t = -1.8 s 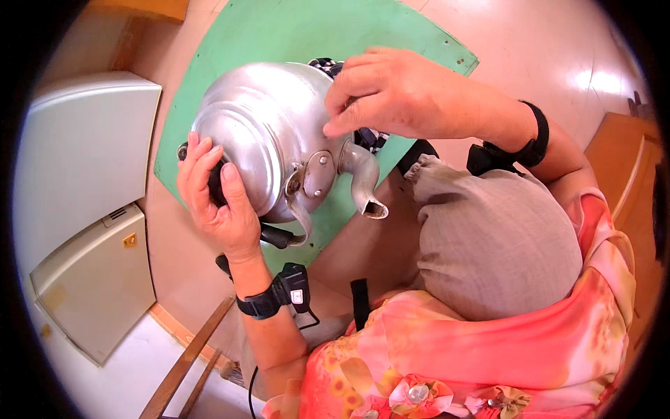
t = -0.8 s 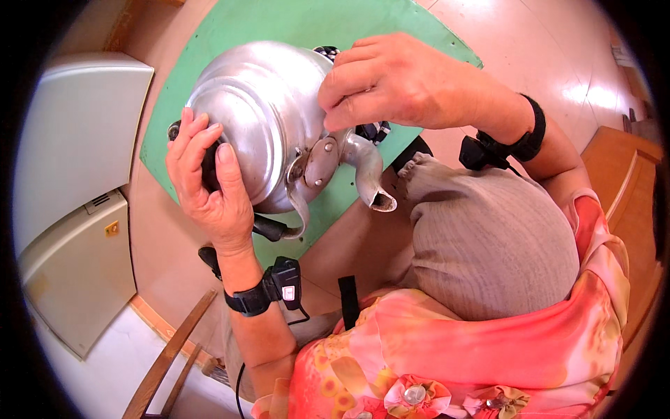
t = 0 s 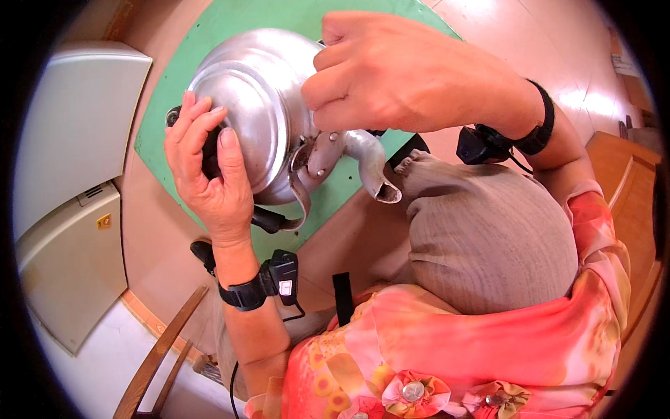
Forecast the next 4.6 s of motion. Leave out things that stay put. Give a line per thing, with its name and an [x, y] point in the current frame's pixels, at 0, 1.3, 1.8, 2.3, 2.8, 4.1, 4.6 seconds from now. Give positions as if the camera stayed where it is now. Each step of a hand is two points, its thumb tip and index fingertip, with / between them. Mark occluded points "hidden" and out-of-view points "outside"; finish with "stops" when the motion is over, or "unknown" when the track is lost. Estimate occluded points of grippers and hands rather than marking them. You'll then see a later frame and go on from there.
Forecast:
silver metal kettle: [266, 115] [265, 116] [270, 113] [272, 110] [265, 97] [270, 94] [270, 95]
small metal scraper knife: [312, 139] hidden hidden hidden [319, 76] [318, 84] [320, 89]
left hand: [225, 128]/[219, 109] [228, 126]/[223, 108] [227, 125]/[220, 107] [213, 121]/[212, 100] [190, 92]/[188, 74] [191, 102]/[192, 84] [192, 104]/[192, 87]
right hand: [350, 126]/[343, 114] [348, 126]/[360, 103] [371, 117]/[373, 102] [354, 108]/[339, 103] [332, 80]/[326, 75] [333, 88]/[331, 84] [334, 93]/[336, 87]

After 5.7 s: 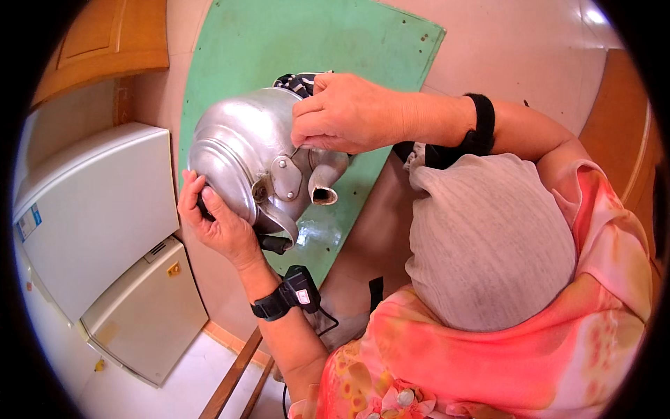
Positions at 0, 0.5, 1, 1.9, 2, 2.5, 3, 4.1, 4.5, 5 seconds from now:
small metal scraper knife: [296, 150] [295, 149] [287, 144] [293, 147] [296, 149] [297, 150] [291, 146] [290, 146] [293, 147] [299, 95]
left hand: [204, 190]/[201, 178] [206, 191]/[201, 179] [204, 191]/[200, 177] [204, 191]/[201, 179] [205, 192]/[201, 178] [203, 186]/[200, 174] [198, 182]/[195, 170] [198, 182]/[195, 170] [198, 181]/[196, 169] [191, 169]/[189, 158]
right hand: [305, 145]/[304, 142] [301, 144]/[301, 140] [298, 141]/[298, 137] [305, 142]/[304, 138] [307, 145]/[306, 141] [308, 146]/[308, 140] [304, 140]/[302, 135] [305, 140]/[301, 138] [306, 145]/[304, 140] [302, 93]/[295, 94]

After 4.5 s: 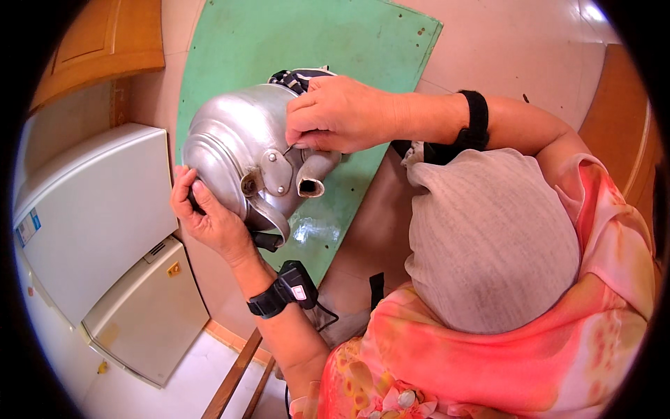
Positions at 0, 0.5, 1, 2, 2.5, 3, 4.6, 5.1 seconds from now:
silver metal kettle: [252, 156] [251, 148] [249, 144] [258, 145] [259, 142] [259, 138] [280, 208] [280, 208]
small metal scraper knife: [289, 148] [294, 95] [322, 98] [363, 107] [303, 124] [307, 126] hidden hidden
left hand: [195, 184]/[192, 171] [187, 171]/[185, 160] [182, 155]/[183, 145] [200, 185]/[197, 172] unknown
right hand: [302, 146]/[300, 140] [297, 93]/[290, 94] [335, 97]/[324, 90] [382, 109]/[363, 117] [320, 114]/[308, 112] [322, 117]/[311, 117] unknown

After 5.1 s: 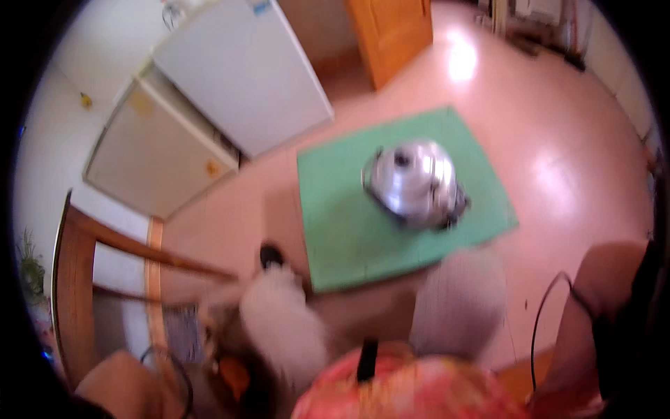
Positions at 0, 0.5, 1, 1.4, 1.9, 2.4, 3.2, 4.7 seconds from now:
silver metal kettle: [417, 184] [417, 184] [417, 184] [421, 180] [433, 185] [437, 190] [439, 189] hidden
small metal scraper knife: hidden hidden [436, 219] [453, 195] [458, 197] [452, 201] [446, 192] [442, 193]

